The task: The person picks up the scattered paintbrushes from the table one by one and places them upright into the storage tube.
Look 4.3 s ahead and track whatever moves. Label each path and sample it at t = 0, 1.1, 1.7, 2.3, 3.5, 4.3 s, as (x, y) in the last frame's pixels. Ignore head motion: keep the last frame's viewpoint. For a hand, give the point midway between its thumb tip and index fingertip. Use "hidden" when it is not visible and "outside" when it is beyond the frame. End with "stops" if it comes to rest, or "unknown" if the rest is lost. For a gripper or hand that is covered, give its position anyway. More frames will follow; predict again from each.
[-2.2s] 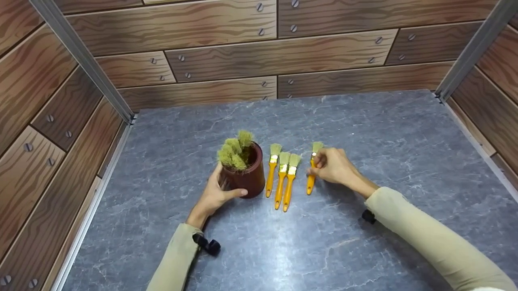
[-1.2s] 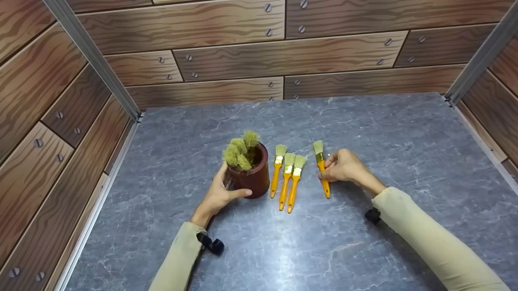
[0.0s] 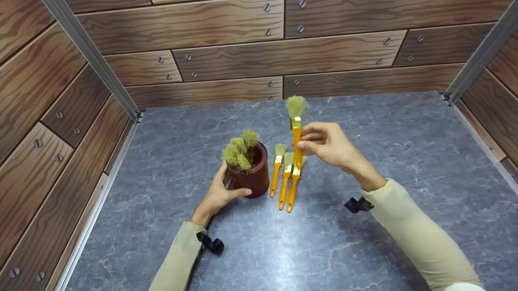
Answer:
orange-handled paintbrush: (297, 133) (251, 125) hidden hidden hidden hidden
orange-handled paintbrush: (295, 183) (295, 183) (295, 183) (295, 183) (300, 182) (306, 174)
right hand: (303, 146) (259, 138) (258, 143) (282, 160) (305, 187) (312, 178)

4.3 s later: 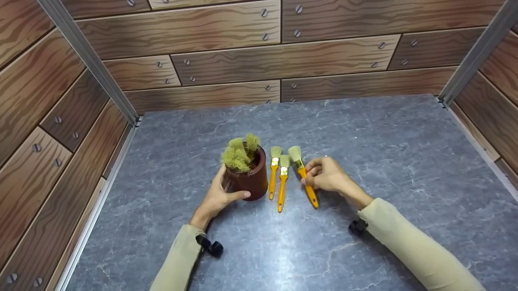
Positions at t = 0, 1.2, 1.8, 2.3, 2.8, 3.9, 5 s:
orange-handled paintbrush: (304, 176) (282, 134) (261, 127) (253, 144) hidden hidden hidden
right hand: (310, 180) (289, 144) (269, 138) (260, 146) (263, 149) (289, 185) (297, 182)

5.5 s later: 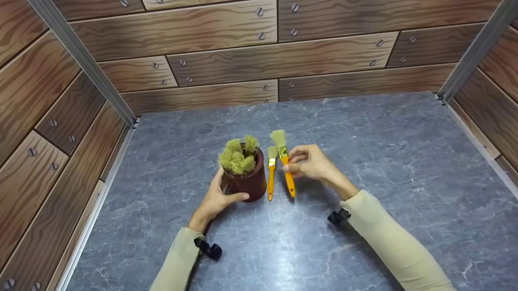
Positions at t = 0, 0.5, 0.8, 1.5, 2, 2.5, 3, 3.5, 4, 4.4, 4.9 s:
orange-handled paintbrush: (285, 163) (277, 140) (269, 128) (247, 134) (239, 146) hidden hidden hidden hidden hidden hidden
orange-handled paintbrush: (272, 173) (272, 173) (272, 173) (272, 173) (272, 173) (272, 173) (272, 173) (271, 174) (276, 173) (278, 171) (278, 157)
right hand: (292, 169) (285, 149) (277, 138) (255, 139) (249, 140) (263, 139) (274, 154) (279, 175) (284, 177) (284, 177) (284, 162)

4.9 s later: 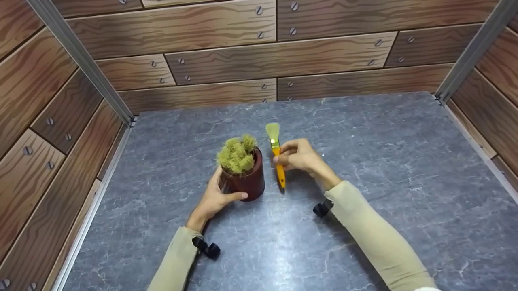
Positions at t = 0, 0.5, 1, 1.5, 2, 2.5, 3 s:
orange-handled paintbrush: (277, 156) (276, 132) (269, 122) (257, 126) (253, 126) hidden hidden
right hand: (282, 162) (280, 140) (272, 132) (260, 134) (256, 135) (255, 137) (266, 136)

